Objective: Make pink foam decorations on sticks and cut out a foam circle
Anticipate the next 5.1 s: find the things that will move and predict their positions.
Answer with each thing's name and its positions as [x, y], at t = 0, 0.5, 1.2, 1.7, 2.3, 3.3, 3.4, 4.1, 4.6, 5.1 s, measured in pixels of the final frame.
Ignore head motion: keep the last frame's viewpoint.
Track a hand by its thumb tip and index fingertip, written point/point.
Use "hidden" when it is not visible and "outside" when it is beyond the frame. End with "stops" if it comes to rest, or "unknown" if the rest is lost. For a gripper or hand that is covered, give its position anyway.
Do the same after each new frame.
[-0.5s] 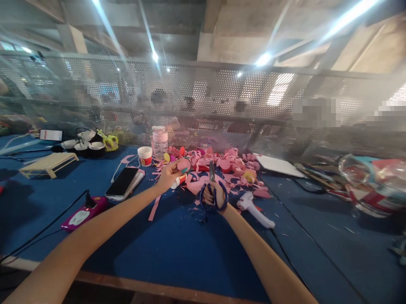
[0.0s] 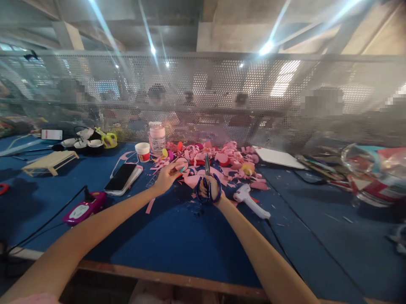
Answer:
pink foam circle: [181, 165] [188, 190] stops
left hand: [183, 171]/[184, 163] [186, 207]/[191, 191] [186, 207]/[194, 194] [186, 206]/[193, 193] [185, 206]/[192, 193] [159, 171]/[161, 165] [158, 171]/[160, 165] [148, 165]/[149, 160] [150, 165]/[148, 159] [154, 165]/[151, 159]
right hand: [202, 173]/[204, 184] [200, 175]/[199, 173] [209, 176]/[213, 175] [207, 172]/[213, 173] [198, 173]/[203, 166] [185, 191]/[189, 175] [185, 191]/[189, 176] [184, 191]/[186, 179] [178, 197]/[185, 186] [181, 189]/[188, 174]

